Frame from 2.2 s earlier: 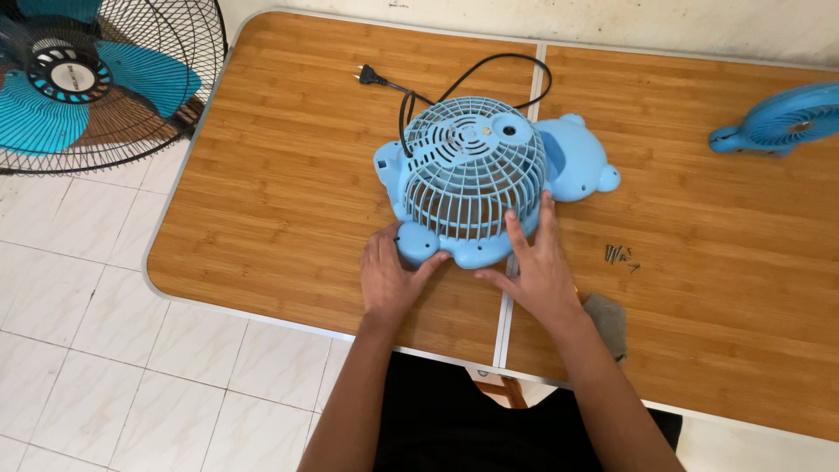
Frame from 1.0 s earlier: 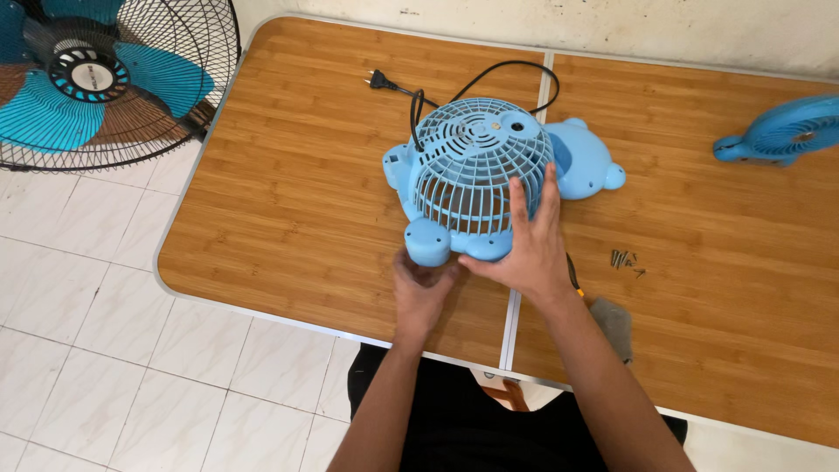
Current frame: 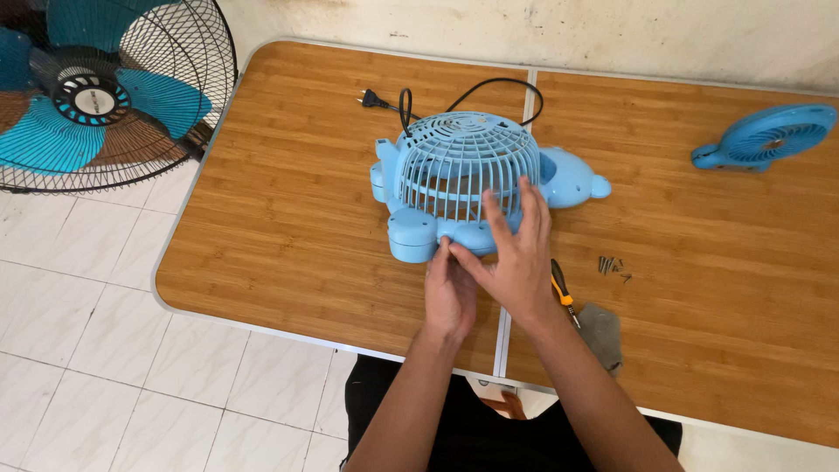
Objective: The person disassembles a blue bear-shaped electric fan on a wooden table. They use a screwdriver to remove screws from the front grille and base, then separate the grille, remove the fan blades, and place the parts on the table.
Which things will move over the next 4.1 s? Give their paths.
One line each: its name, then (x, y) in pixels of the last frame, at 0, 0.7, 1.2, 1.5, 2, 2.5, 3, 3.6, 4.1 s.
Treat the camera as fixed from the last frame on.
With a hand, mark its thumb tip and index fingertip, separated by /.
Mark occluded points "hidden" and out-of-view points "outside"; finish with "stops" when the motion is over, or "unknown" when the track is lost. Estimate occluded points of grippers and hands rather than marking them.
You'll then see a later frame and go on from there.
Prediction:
blue bear-shaped front grille: (459, 216) (449, 199) (448, 173) (480, 138) (524, 129) (519, 139) (492, 124) (526, 152) (523, 156)
blue rear fan housing with blades and cord: (465, 173) (462, 158) (481, 132) (517, 109) (574, 111) (551, 152) stops
left hand: (442, 241)/(458, 221) (471, 238)/(467, 220) (529, 231)/(521, 216) (568, 218)/(537, 191) (608, 213)/(561, 195) (586, 220)/(565, 187) (530, 231)/(515, 187) (510, 240)/(517, 208) (500, 238)/(510, 210)
right hand: (454, 246)/(490, 192) (484, 251)/(501, 218) (532, 238)/(543, 208) (567, 230)/(570, 200) (601, 228)/(590, 206) (613, 222)/(597, 215) (610, 234)/(608, 219) (571, 262)/(567, 252) (589, 262)/(590, 254)

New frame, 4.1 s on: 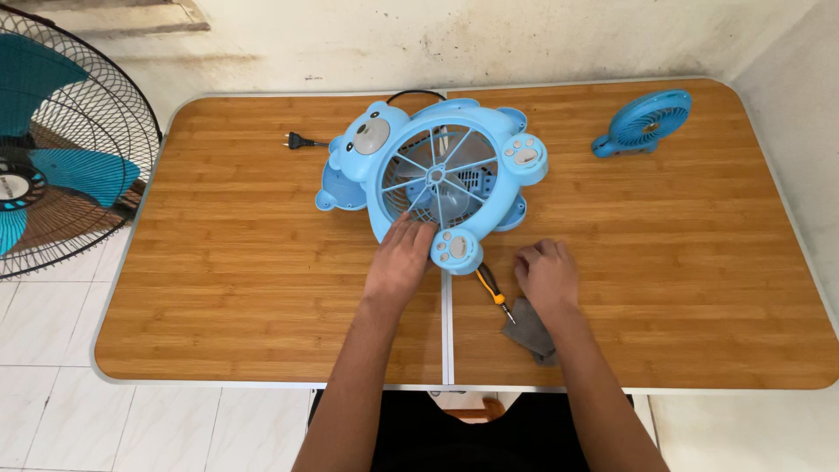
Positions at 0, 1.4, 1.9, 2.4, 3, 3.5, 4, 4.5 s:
blue bear-shaped front grille: (435, 174) (325, 240) (324, 238) (277, 232) (306, 259) (307, 263) (312, 257) (315, 254)
black and orange screwdriver: (496, 294) (496, 294) (496, 294) (496, 294) (496, 294) (496, 294) (496, 294) (461, 296)
left hand: (430, 255)/(432, 227) (322, 311)/(326, 292) (345, 334)/(329, 289) (304, 315)/(253, 284) (312, 346)/(266, 317) (323, 350)/(277, 330) (401, 309)/(368, 284) (395, 302)/(376, 281)
right hand: (521, 263)/(520, 255) (462, 262)/(480, 237) (366, 300)/(371, 292) (338, 304)/(335, 276) (369, 315)/(355, 300) (415, 316)/(409, 309) (482, 300)/(496, 278) (470, 308)/(468, 290)

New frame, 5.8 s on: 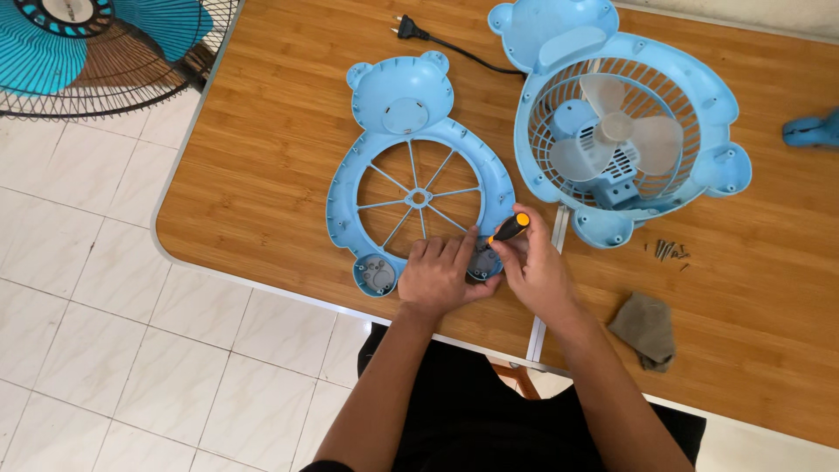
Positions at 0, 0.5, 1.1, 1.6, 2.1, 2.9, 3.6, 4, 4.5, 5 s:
black and orange screwdriver: (503, 232) (500, 231) (487, 236) (488, 234) (489, 234) (483, 242) stops
right hand: (495, 246)/(516, 205) (492, 244)/(514, 205) (482, 251)/(492, 208) (480, 241)/(488, 212) (483, 240)/(489, 211) (477, 250)/(463, 218) (486, 258)/(467, 225) (478, 254)/(467, 222) (480, 255)/(469, 225) (482, 249)/(474, 222)

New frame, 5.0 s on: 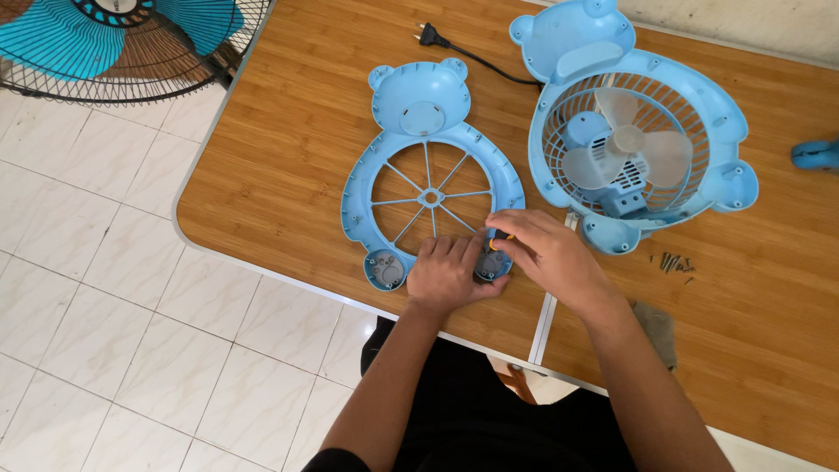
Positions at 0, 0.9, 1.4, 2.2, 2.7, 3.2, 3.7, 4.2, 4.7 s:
right hand: (494, 247)/(488, 220) (490, 258)/(482, 222) (495, 263)/(477, 235) (503, 251)/(478, 228) (493, 250)/(502, 206) (498, 253)/(482, 230) (498, 253)/(487, 230) stops

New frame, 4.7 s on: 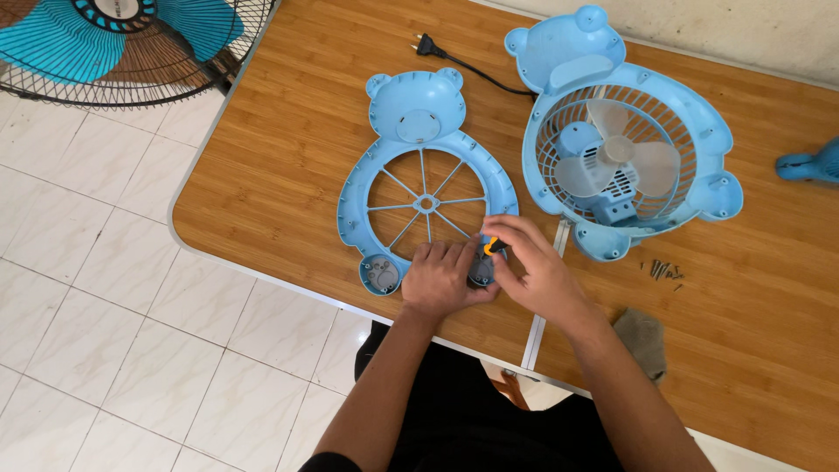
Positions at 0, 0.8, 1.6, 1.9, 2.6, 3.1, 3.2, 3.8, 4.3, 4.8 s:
blue bear-shaped front grille: (426, 203) (425, 204) (425, 206) (425, 205) (425, 203) (428, 202) (434, 203) (448, 200) (448, 200) (424, 207)
black and orange screwdriver: (492, 246) (562, 283) (560, 286) (565, 284) hidden hidden hidden (746, 357) (723, 343) (462, 252)
small dark screw: hidden hidden hidden hidden hidden hidden (697, 294) (684, 280) (687, 297) (687, 297)
left hand: (495, 282)/(475, 236) (493, 284)/(475, 237) (491, 287)/(474, 238) (492, 286)/(475, 238) (498, 284)/(475, 237) (494, 277)/(476, 234) (497, 276)/(482, 238) (611, 334)/(603, 276) (542, 316)/(549, 274) (391, 294)/(369, 250)
right hand: (496, 259)/(487, 233) (485, 264)/(493, 257) (486, 268)/(493, 265) (483, 266)/(491, 263) (498, 264)/(497, 253) (670, 292)/(674, 286) (704, 300)/(708, 294) (697, 294)/(705, 287) (724, 362)/(748, 339) (449, 256)/(458, 230)

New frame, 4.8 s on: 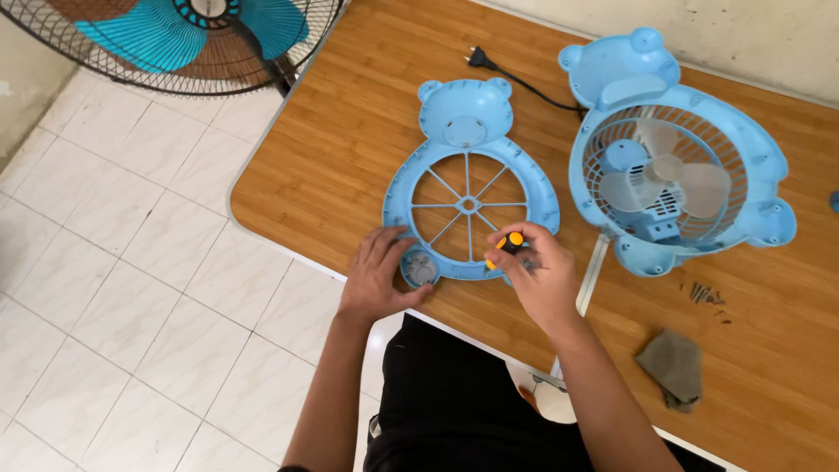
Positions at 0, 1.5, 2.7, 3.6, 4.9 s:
black and orange screwdriver: (505, 249) (456, 240) (415, 240) (428, 241) (421, 243)
right hand: (491, 251)/(503, 227) (444, 250)/(463, 207) (411, 256)/(391, 215) (414, 254)/(416, 230) (415, 258)/(404, 230)

